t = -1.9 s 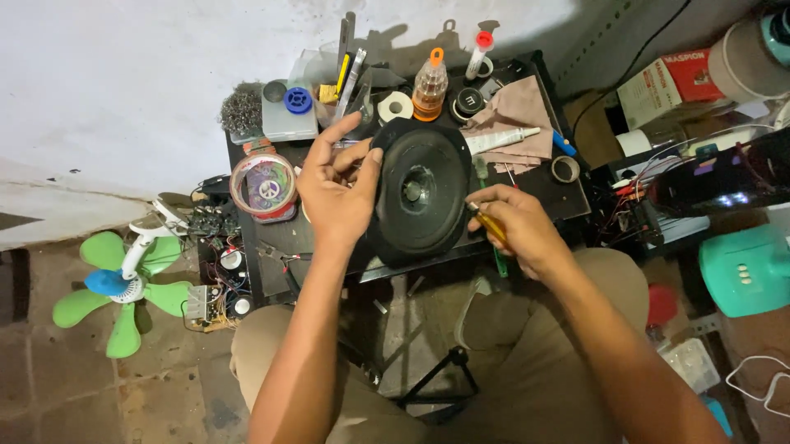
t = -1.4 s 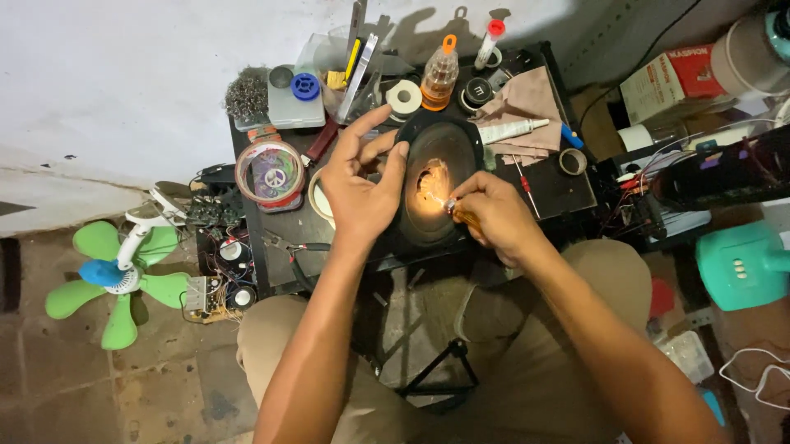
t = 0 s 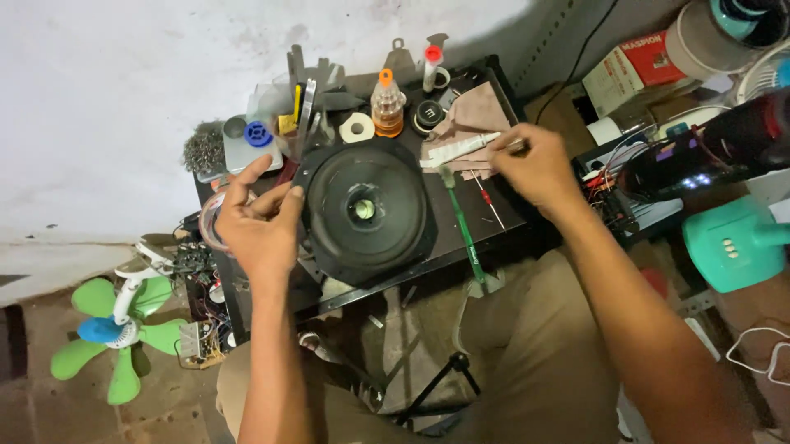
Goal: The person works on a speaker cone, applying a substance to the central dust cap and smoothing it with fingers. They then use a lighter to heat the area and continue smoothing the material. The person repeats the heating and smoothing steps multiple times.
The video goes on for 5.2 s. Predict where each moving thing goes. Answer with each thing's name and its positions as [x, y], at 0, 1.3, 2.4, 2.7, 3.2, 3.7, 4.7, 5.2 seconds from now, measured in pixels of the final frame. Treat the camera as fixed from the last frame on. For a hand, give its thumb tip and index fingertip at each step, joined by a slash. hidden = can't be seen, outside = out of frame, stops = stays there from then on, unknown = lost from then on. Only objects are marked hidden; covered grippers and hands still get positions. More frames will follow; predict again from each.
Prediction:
black round speaker: [364, 210] [353, 218] [350, 225] stops
yellow lighter: [517, 147] [419, 185] [398, 199] [403, 200] [394, 200] [395, 199] [423, 182] [396, 197]
small white paper piece: hidden [391, 205] [380, 222] [387, 223] [376, 218] [379, 222] [393, 197] [376, 218]
right hand: [492, 160]/[491, 146] [400, 213]/[396, 204] [386, 217]/[395, 215] [390, 222]/[398, 217] [379, 219]/[388, 215] [384, 216]/[391, 215] [398, 204]/[400, 191] [380, 216]/[388, 212]

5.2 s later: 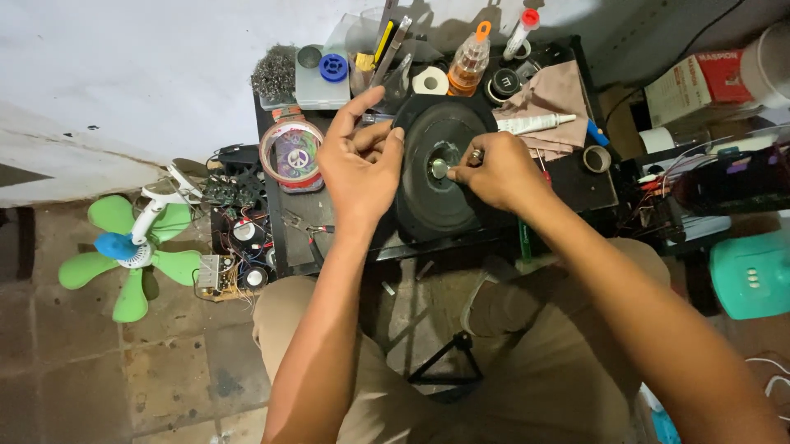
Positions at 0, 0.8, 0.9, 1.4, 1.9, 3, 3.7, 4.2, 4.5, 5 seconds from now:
black round speaker: [442, 168] [440, 167] [440, 167] [443, 166] [446, 162] [480, 143] [478, 143] [475, 142] stops
yellow lighter: [476, 155] [487, 153] [478, 154] [468, 157] [478, 157] [503, 147] [492, 150] [485, 154] [483, 155] [525, 129]
small white paper piece: [451, 174] [457, 163] [452, 166] hidden hidden [473, 155] [472, 147] [469, 145] [469, 144] [487, 124]
left hand: [391, 135]/[379, 94] [389, 135]/[376, 94] [389, 135]/[377, 95] [404, 134]/[399, 95] [409, 127]/[396, 86] [456, 98]/[464, 45] [456, 95]/[471, 60] [454, 94]/[469, 60] [453, 94]/[465, 58] [448, 92]/[461, 58]
right hand: [455, 172]/[464, 170] [464, 163]/[466, 159] [461, 163]/[464, 161] [455, 160]/[462, 161] [459, 157]/[473, 154] [482, 155]/[484, 150] [477, 146]/[479, 145] [475, 143]/[479, 145] [476, 141]/[478, 144] [492, 113]/[499, 118]

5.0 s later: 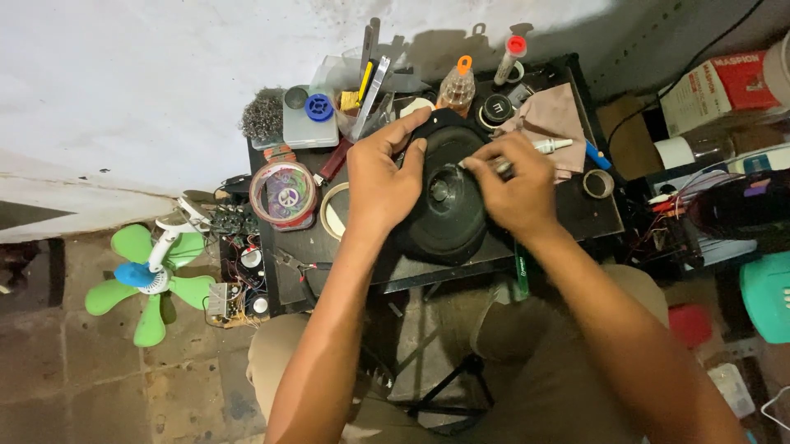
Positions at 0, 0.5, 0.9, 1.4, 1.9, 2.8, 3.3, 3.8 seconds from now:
yellow lighter: [502, 168] [482, 182] [478, 183] [483, 188] [471, 190] [482, 191] [538, 158] [545, 174]
small white paper piece: [463, 164] [453, 185] [452, 176] [449, 196] [448, 192] [452, 196] [496, 150] [504, 169]
left hand: [416, 138]/[426, 105] [414, 138]/[424, 103] [414, 138]/[425, 104] [418, 137]/[428, 104] [419, 140]/[433, 108] [418, 140]/[429, 108] [407, 144]/[415, 101] [382, 153]/[373, 118]
right hand: [467, 153]/[474, 158] [460, 178]/[463, 179] [453, 172]/[460, 175] [461, 197]/[461, 198] [457, 189]/[460, 194] [459, 193]/[465, 195] [501, 142]/[517, 144] [513, 161]/[517, 179]

